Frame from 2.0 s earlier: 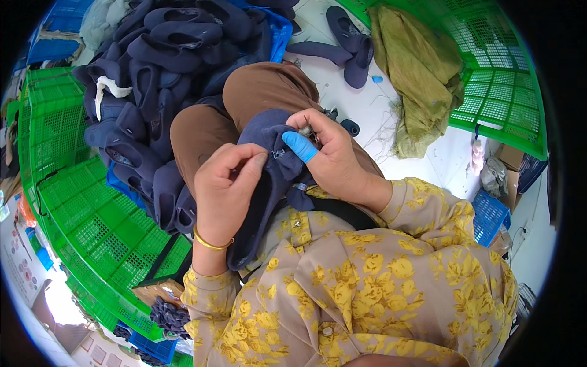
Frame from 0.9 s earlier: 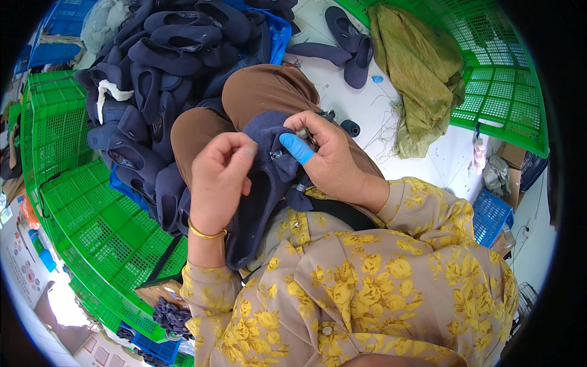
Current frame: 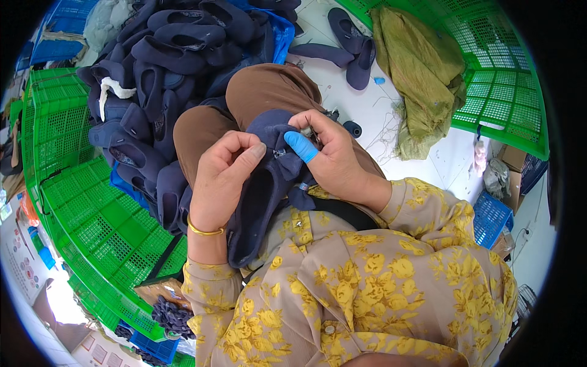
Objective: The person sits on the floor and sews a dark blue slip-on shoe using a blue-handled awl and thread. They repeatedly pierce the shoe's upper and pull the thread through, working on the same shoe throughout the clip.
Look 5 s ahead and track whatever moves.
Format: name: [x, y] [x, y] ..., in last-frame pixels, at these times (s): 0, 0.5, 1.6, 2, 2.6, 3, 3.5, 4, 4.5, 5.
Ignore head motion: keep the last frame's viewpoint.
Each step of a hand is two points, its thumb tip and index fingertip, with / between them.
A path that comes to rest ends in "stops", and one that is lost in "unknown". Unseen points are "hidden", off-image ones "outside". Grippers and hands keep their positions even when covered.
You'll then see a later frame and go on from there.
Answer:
navy slip-on shoe with bow: [261, 185] [256, 184] [249, 181] [249, 182] [251, 181] [265, 180] [264, 183] stops
dark metal thread snips: [314, 138] [315, 138] [307, 141] [295, 150] [298, 151] stops
sewing needle with dark thread: [267, 147] [204, 136] [178, 131] [210, 87] [252, 137] [272, 158] [269, 155] [264, 151] [271, 152] [255, 147]
left hand: [259, 146]/[262, 149] [197, 139]/[198, 125] [178, 137]/[165, 115] [197, 93]/[203, 55] [240, 140]/[238, 137] [263, 166]/[264, 158] [261, 162]/[259, 157] [256, 158]/[257, 154] [264, 156]/[261, 155] [249, 149]/[254, 153]
right hand: [288, 137]/[290, 129] [287, 138]/[291, 131] [275, 169]/[288, 127] [285, 169]/[284, 136] [284, 165]/[287, 139] [287, 164]/[291, 145] [286, 157]/[291, 144] stops

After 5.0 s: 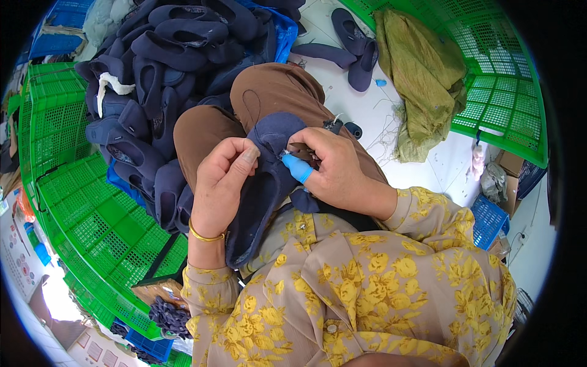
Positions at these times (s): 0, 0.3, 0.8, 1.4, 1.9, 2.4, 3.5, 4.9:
dark metal thread snips: [305, 154] [305, 154] [302, 157] [301, 155] [354, 116] [297, 153] [292, 153] [377, 159]
sewing needle with dark thread: [260, 150] [279, 160] [247, 148] [152, 159] [213, 160] [214, 167] [214, 169] [199, 151]
left hand: [253, 151]/[259, 155] [270, 164]/[268, 166] [240, 148]/[251, 160] [144, 161]/[156, 168] [221, 165]/[211, 147] [205, 155]/[236, 144] [206, 154]/[261, 177] [199, 146]/[203, 138]
right hand: [292, 160]/[297, 148] [292, 159]/[295, 149] [294, 163]/[294, 149] [292, 163]/[291, 148] [336, 116]/[336, 110] [288, 163]/[289, 147] [288, 163]/[289, 147] [363, 158]/[370, 159]

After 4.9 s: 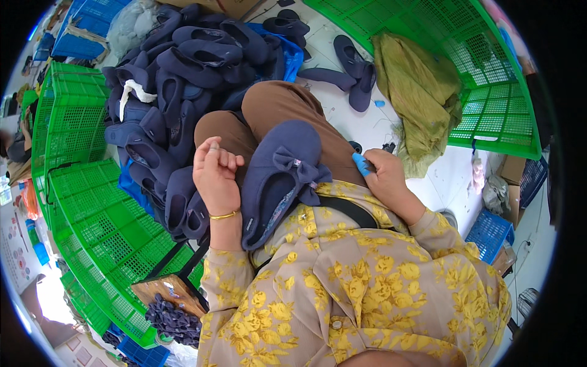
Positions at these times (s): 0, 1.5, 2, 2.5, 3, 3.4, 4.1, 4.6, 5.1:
navy slip-on shoe with bow: [279, 182] [283, 181] [287, 180] [296, 175] [289, 177] [287, 178] stops
dark metal thread snips: [371, 162] [345, 143] [343, 146] [363, 180] [339, 164] [317, 163] [314, 162] [309, 161] [305, 158]
left hand: [215, 144]/[219, 138] [284, 142]/[281, 149] [278, 143]/[274, 145] [295, 164]/[291, 154] [276, 150]/[280, 147] [276, 149]/[280, 147] [274, 148]/[277, 145] [276, 149]/[281, 149] [275, 149]/[280, 152]
right hand: [359, 162]/[365, 164] [314, 151]/[327, 161] [314, 156]/[324, 169] [343, 185]/[355, 188] [330, 162]/[323, 158] [323, 170]/[312, 167] [319, 167]/[301, 158] [310, 165]/[297, 157] [314, 167]/[301, 155]

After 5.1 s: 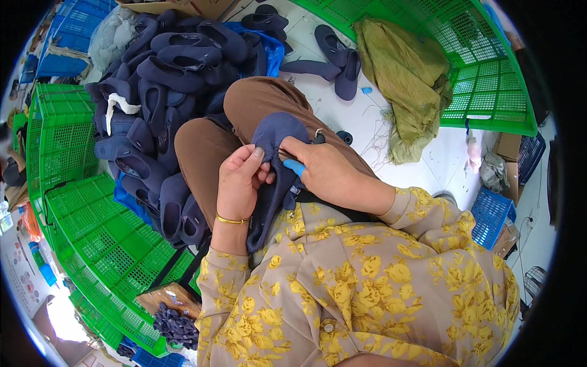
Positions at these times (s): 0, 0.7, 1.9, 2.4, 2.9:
navy slip-on shoe with bow: [274, 181] [277, 180] [285, 173] [280, 170] [282, 167]
dark metal thread snips: [291, 155] [281, 143] hidden hidden hidden
left hand: [259, 149]/[264, 152] [266, 151]/[270, 153] [279, 144]/[280, 153] [275, 139]/[266, 145] [281, 159]/[280, 158]
right hand: [301, 164]/[286, 152] [298, 154]/[284, 137] unknown

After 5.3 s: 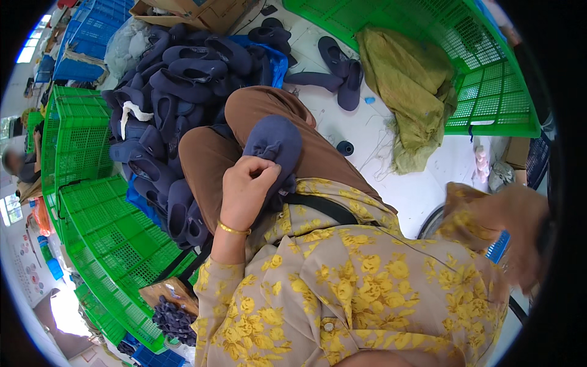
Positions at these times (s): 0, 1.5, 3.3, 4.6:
dark metal thread snips: hidden [409, 91] [532, 125] [329, 146]
left hand: [277, 170]/[273, 171] [276, 178]/[272, 176] [276, 162]/[278, 157] [280, 156]/[273, 148]

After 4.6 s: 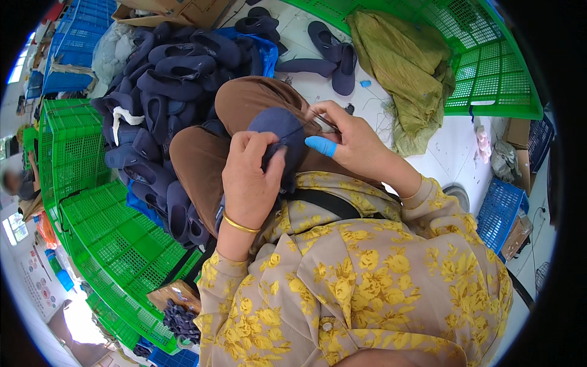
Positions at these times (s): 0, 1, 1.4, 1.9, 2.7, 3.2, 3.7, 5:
navy slip-on shoe with bow: [275, 161] [243, 165] [84, 312] hidden hidden hidden hidden hidden
plain navy slip-on shoe: [198, 226] [198, 226] [198, 226] [207, 212] [229, 144] stops
dark metal thread snips: [328, 136] [381, 97] [354, 82] [363, 87] [330, 159] [296, 183] [300, 200] [305, 234]
small navy fabric bow: [281, 187] [281, 187] [281, 187] [281, 187] [291, 174] [256, 202] [256, 219] [273, 237]
left hand: [276, 149]/[268, 140] [236, 212]/[231, 211] [100, 319]/[99, 313] [191, 205]/[199, 211] [228, 202]/[219, 194] [257, 209]/[246, 192] [252, 227]/[245, 221] [267, 240]/[260, 238]
right hand: [309, 144]/[305, 122] [369, 93]/[370, 89] [341, 80]/[340, 76] [349, 88]/[345, 82] [311, 175]/[309, 167] [273, 200]/[263, 173] [288, 203]/[276, 198] [307, 222]/[286, 228]

